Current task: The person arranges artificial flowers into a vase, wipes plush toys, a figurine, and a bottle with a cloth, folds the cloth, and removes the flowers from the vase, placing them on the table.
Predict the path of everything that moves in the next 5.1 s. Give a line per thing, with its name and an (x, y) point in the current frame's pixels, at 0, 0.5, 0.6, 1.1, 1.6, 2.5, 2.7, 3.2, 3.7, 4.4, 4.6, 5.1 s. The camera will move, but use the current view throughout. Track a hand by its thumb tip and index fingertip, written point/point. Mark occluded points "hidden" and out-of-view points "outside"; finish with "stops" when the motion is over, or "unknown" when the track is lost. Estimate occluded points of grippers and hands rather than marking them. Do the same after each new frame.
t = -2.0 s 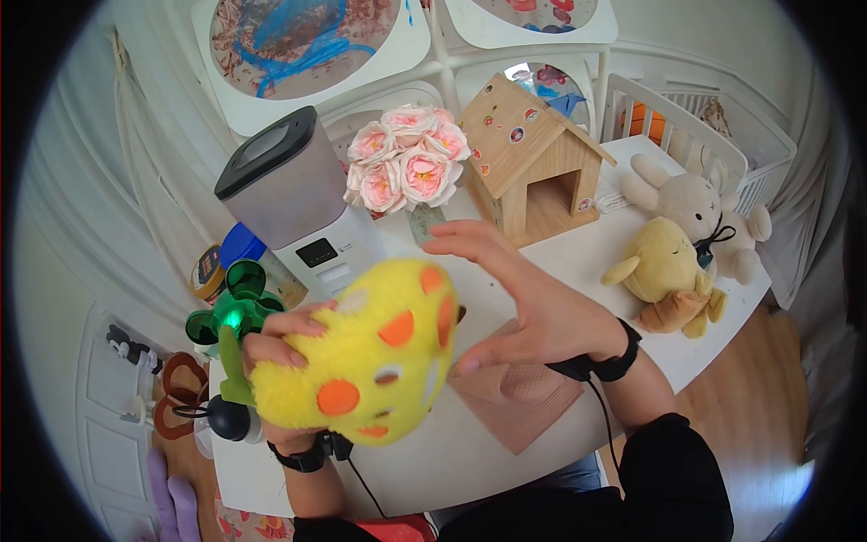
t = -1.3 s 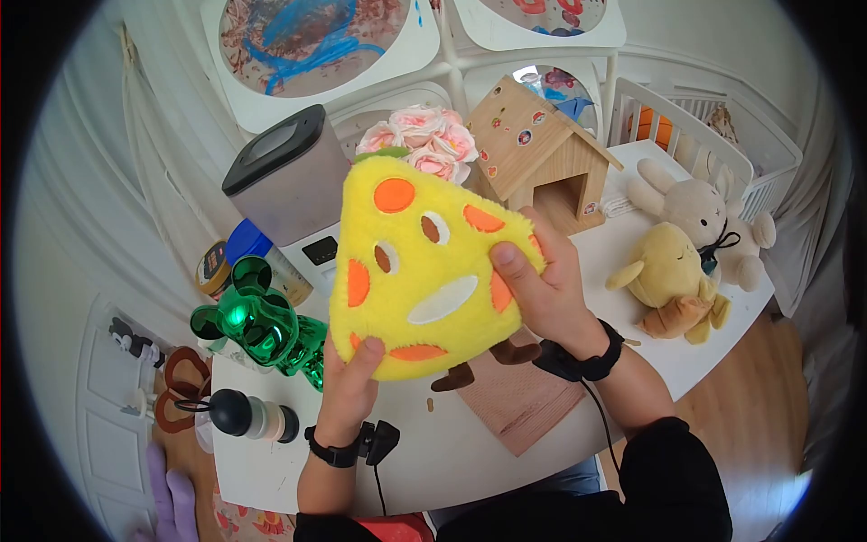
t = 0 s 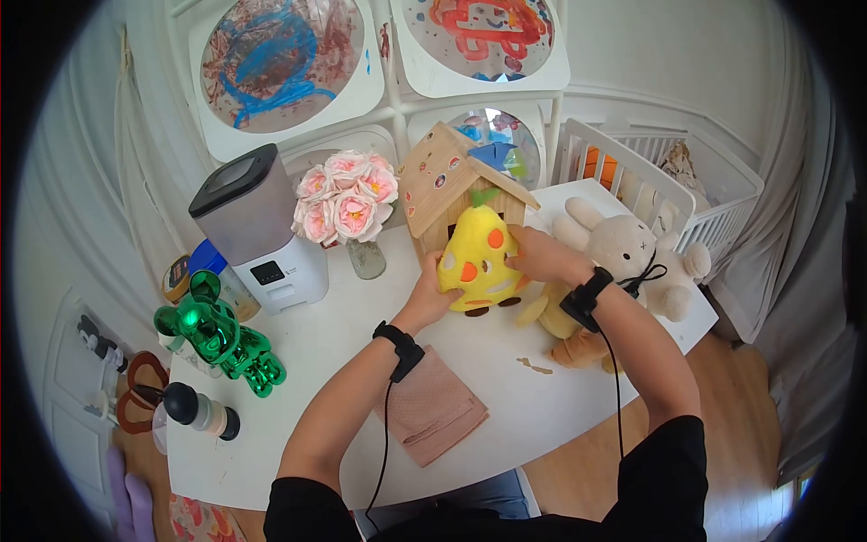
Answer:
pale yellow dog plush with croissant: (569, 317) (569, 317) (569, 317) (564, 324) (544, 327) (352, 399) (352, 396) (361, 414) (347, 396) (295, 336) (326, 357) (385, 366)
pink ribbed cloth: (431, 405) (431, 405) (431, 405) (431, 405) (420, 413) (477, 356) (371, 388) (343, 389) (366, 376) (377, 289) (366, 314) (319, 379)
left hand: (461, 290)/(449, 254) (450, 287)/(431, 250) (440, 303)/(422, 262) (433, 430)/(424, 379) (399, 454)/(399, 393) (316, 408)/(307, 360) (326, 407)/(327, 354) (336, 408)/(328, 354) (329, 409)/(318, 365) (297, 363)/(261, 298) (329, 395)/(302, 318) (359, 448)/(358, 398)
right hand: (507, 263)/(510, 238) (522, 264)/(524, 228) (552, 276)/(554, 237) (574, 325)/(596, 284) (574, 360)/(571, 316) (482, 364)/(481, 348) (400, 421)/(388, 386) (332, 396)/(321, 350) (362, 371)/(371, 323) (368, 310)/(374, 273) (338, 367)/(329, 290) (331, 429)/(287, 397)

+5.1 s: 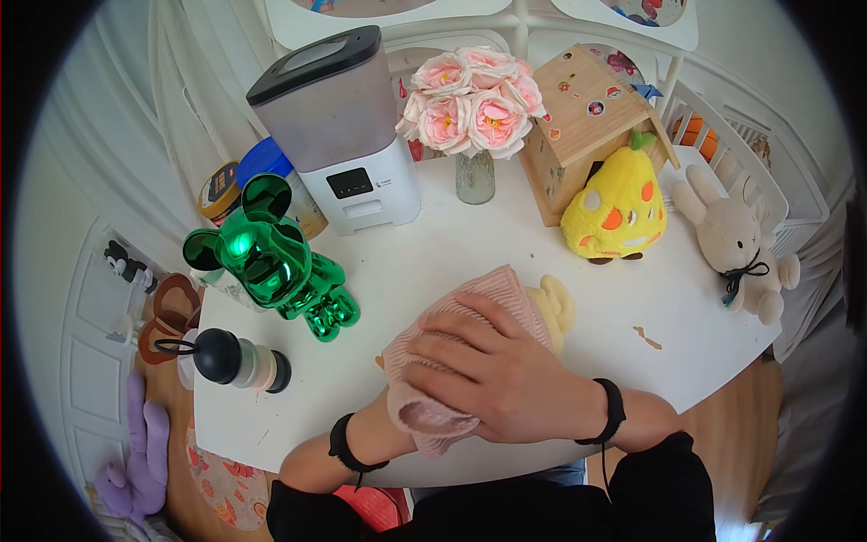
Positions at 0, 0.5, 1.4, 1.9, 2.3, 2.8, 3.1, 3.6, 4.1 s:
pale yellow dog plush with croissant: (522, 325) (467, 324) (458, 383) (470, 376) (470, 387) (467, 383) (470, 376) (466, 377) (481, 381)
pink ribbed cloth: (461, 352) (538, 270) (460, 346) (486, 311) (474, 332) (477, 322) (495, 301) (486, 317) (479, 314)
left hand: (474, 429)/(493, 370) (443, 326)/(458, 274) (447, 358)/(480, 334) (481, 359)/(499, 338) (456, 333)/(487, 329) (478, 358)/(502, 322) (488, 373)/(500, 342) (437, 318)/(465, 312) (461, 367)/(489, 322)
right hand: (454, 412)/(405, 376) (583, 227)/(529, 222) (464, 351)/(437, 299) (479, 303)/(471, 277) (469, 357)/(443, 289) (471, 333)/(462, 302) (483, 283)/(468, 281) (487, 367)/(463, 254) (474, 332)/(466, 292)

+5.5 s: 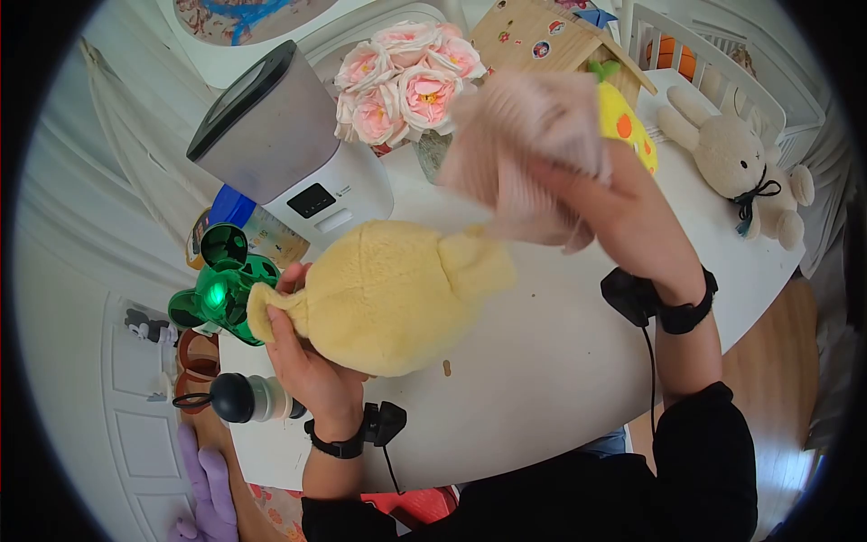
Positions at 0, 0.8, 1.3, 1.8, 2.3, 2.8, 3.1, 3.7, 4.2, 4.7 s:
pale yellow dog plush with croissant: (386, 298) (400, 312) (402, 341) (415, 327) (407, 344) (411, 345) (404, 338) (391, 336) (433, 343) (423, 377)
pink ribbed cloth: (526, 156) (515, 163) (426, 296) (452, 251) (420, 300) (461, 297) (492, 242) (410, 312) (455, 252) (453, 256)
left hand: (274, 306)/(297, 270) (416, 339)/(351, 268) (445, 359)/(401, 289) (440, 356)/(392, 288) (440, 357)/(389, 290) (442, 370)/(399, 300) (390, 349)/(364, 295) (403, 343)/(386, 301) (417, 370)/(410, 311) (398, 390)/(383, 383)
right hand: (525, 216)/(522, 202) (570, 137)/(507, 120) (411, 307)/(397, 252) (445, 257)/(439, 237) (418, 329)/(401, 280) (433, 288)/(414, 270) (518, 188)/(474, 175) (421, 338)/(390, 275) (460, 240)/(455, 267) (456, 233)/(434, 239)

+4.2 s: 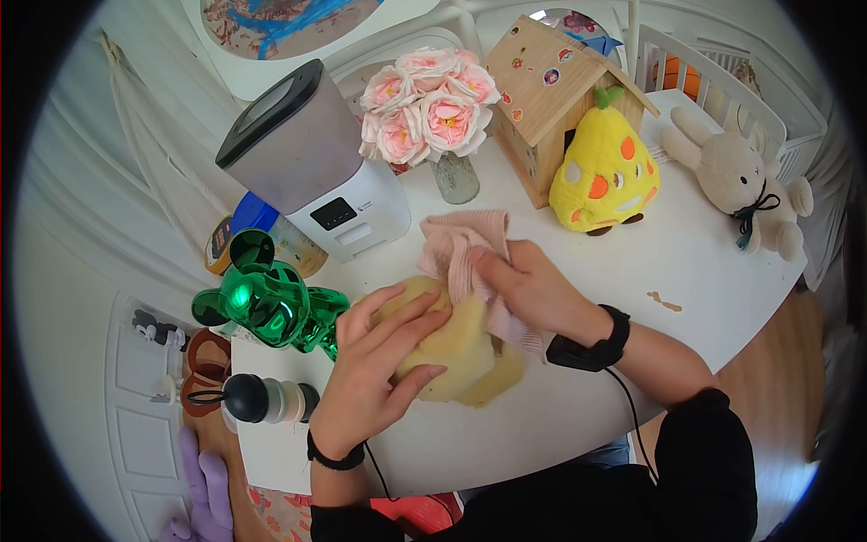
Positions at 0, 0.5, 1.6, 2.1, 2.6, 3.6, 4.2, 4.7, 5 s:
pale yellow dog plush with croissant: (450, 346) (441, 372) (464, 342) (482, 331) (481, 377) (469, 373) (461, 371) (424, 317) (430, 343)
pink ribbed cloth: (471, 264) (471, 265) (465, 302) (504, 260) (498, 269) (589, 227) (480, 326) (501, 274) (474, 324)
left hand: (433, 371)/(430, 315) (418, 384)/(405, 376) (420, 344)/(424, 302) (415, 355)/(453, 306) (451, 411)/(452, 317) (465, 419)/(442, 318) (441, 402)/(439, 315) (437, 375)/(336, 265) (446, 371)/(407, 275)
right hand: (476, 253)/(470, 278) (475, 244)/(453, 251) (449, 329)/(428, 271) (486, 227)/(474, 251) (486, 239)/(478, 264) (632, 157)/(580, 155) (453, 322)/(443, 297) (506, 249)/(455, 233) (467, 302)/(430, 268)

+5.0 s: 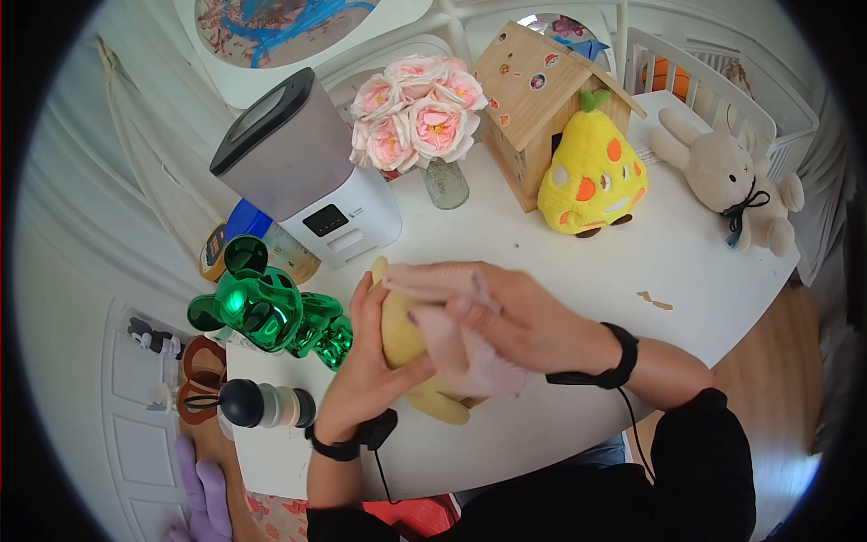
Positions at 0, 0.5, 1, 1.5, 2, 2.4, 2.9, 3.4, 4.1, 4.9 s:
pale yellow dog plush with croissant: (420, 346) (437, 339) (442, 340) (447, 321) (445, 350) (443, 395) (442, 395) (465, 369) (451, 338) (450, 337)
pink ribbed cloth: (461, 325) (475, 309) (496, 282) (504, 245) (478, 325) (492, 347) (514, 321) (473, 320) (528, 228) (441, 360)
left hand: (436, 373)/(397, 279) (446, 369)/(397, 273) (425, 365)/(397, 292) (438, 371)/(393, 270) (446, 391)/(407, 311) (439, 452)/(402, 406) (426, 434)/(380, 356) (465, 393)/(434, 346) (422, 362)/(403, 293) (432, 387)/(409, 309)
right hand: (453, 303)/(418, 271) (445, 318)/(426, 267) (470, 259)/(465, 262) (505, 207)/(469, 211) (454, 311)/(446, 289) (474, 330)/(490, 326) (501, 286)/(493, 311) (460, 338)/(445, 285) (523, 206)/(513, 181) (455, 395)/(430, 377)

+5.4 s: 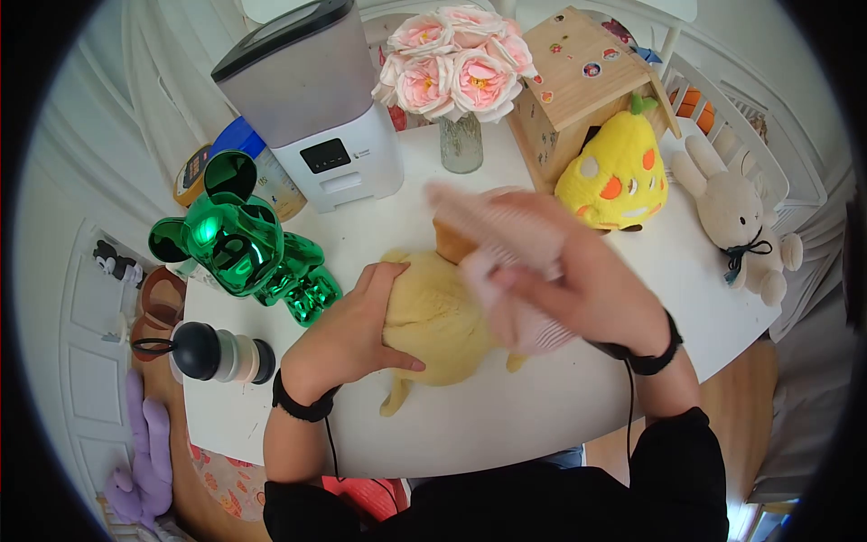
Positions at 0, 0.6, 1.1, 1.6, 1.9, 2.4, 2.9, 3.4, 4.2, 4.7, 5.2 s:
pale yellow dog plush with croissant: (447, 314) (459, 316) (490, 308) (458, 352) (446, 345) (451, 299) (429, 310) (459, 332) (461, 331) (420, 303) (422, 280)
pink ribbed cloth: (508, 264) (559, 327) (551, 257) (465, 335) (493, 311) (595, 214) (455, 247) (507, 241) (523, 224) (491, 225) (535, 211)
left hand: (417, 365)/(408, 270) (419, 365)/(412, 272) (420, 345)/(451, 302) (437, 374)/(425, 272) (414, 383)/(400, 288) (422, 330)/(405, 235) (401, 337)/(407, 259) (420, 411)/(447, 327) (428, 395)/(424, 276) (392, 287)/(377, 231) (362, 324)/(326, 220)
right hand: (515, 273)/(491, 202) (565, 337)/(546, 301) (566, 235)/(526, 237) (450, 359)/(448, 301) (469, 312)/(451, 294) (610, 172)/(558, 149) (453, 281)/(440, 219) (513, 213)/(478, 162) (521, 183)/(504, 196) (457, 310)/(432, 231) (533, 204)/(482, 176)

